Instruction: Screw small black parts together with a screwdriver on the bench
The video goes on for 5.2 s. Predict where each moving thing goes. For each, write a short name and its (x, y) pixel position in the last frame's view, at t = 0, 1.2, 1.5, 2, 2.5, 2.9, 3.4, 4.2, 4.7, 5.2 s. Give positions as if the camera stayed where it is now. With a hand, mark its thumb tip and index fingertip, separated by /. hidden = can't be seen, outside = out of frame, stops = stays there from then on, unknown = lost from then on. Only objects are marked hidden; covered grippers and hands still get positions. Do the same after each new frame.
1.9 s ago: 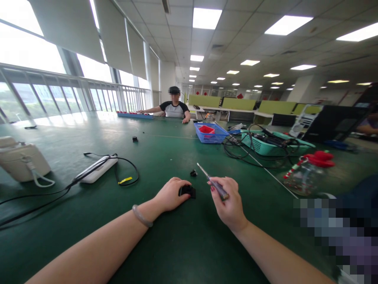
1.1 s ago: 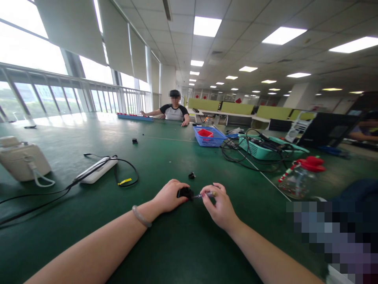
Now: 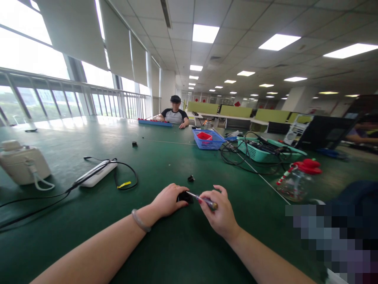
silver screwdriver: (202, 200) (204, 195) (208, 193) (206, 195) (206, 195) (203, 195) (209, 185) (200, 184) (203, 183) (205, 185)
black plastic block housing: (185, 197) (186, 195) (186, 195) (186, 195) (186, 194) (186, 193) (183, 194) (177, 187) (185, 197) (154, 203)
left hand: (187, 204)/(189, 190) (186, 196)/(191, 189) (184, 195)/(192, 189) (185, 198)/(191, 189) (184, 197)/(190, 187) (185, 196)/(190, 186) (177, 188)/(181, 183) (178, 189)/(180, 185) (191, 200)/(190, 193) (155, 203)/(159, 200)
right hand: (200, 199)/(200, 201) (203, 193)/(202, 196) (208, 191)/(206, 193) (205, 192)/(205, 198) (205, 192)/(204, 198) (201, 193)/(200, 196) (207, 187)/(205, 187) (203, 186)/(199, 183) (211, 181)/(206, 181) (211, 182)/(205, 183)

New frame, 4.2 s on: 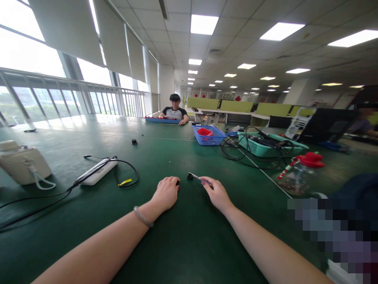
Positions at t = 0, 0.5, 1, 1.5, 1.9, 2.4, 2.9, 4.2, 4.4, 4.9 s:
silver screwdriver: (201, 180) (204, 179) (206, 181) (208, 178) (209, 177) (209, 178) (208, 177) (209, 180) (208, 179) (190, 189)
black plastic block housing: (178, 184) (186, 193) (154, 200) (128, 198) (105, 197) stops
small black plastic piece: (190, 177) hidden hidden hidden (103, 179) (102, 182) hidden hidden hidden hidden
flat black cover plate: hidden hidden hidden hidden hidden (85, 205) (85, 205) (88, 204) (89, 196) (90, 188)
left hand: (179, 185)/(180, 181) (192, 196)/(191, 189) (156, 200)/(160, 197) (120, 184)/(122, 182) (105, 178)/(107, 169) (105, 181)/(108, 175) unknown
right hand: (204, 182)/(199, 179) (211, 177)/(206, 177) (211, 178)/(206, 179) (214, 176)/(210, 176) (219, 176)/(214, 175) (218, 177)/(214, 176) (218, 177)/(214, 176) (217, 178)/(212, 177) (217, 178)/(212, 177) (193, 197)/(185, 193)

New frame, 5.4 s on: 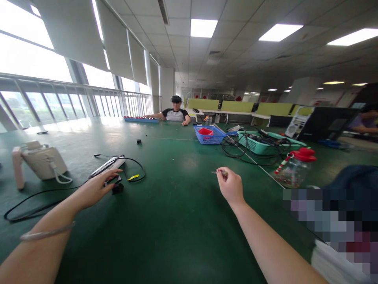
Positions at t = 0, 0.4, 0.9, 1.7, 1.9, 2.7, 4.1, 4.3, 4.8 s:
silver screwdriver: (220, 173) (216, 167) (205, 170) (202, 177) (208, 172) (205, 183) (193, 202) (191, 204) (196, 201)
black plastic block housing: (118, 189) (118, 189) (118, 189) (118, 185) (119, 188) (152, 191) (187, 186) stops
left hand: (118, 183)/(121, 170) (114, 182)/(121, 172) (114, 183)/(121, 174) (115, 187)/(124, 177) (115, 187)/(125, 178) (149, 193)/(155, 187) (186, 189)/(192, 182) stops
right hand: (219, 171)/(217, 173) (214, 173)/(211, 168) (206, 176)/(202, 170) (201, 180)/(198, 178) (207, 178)/(203, 172) (206, 178)/(205, 186) (187, 201)/(189, 199) (185, 205)/(188, 203) (190, 197)/(192, 200)

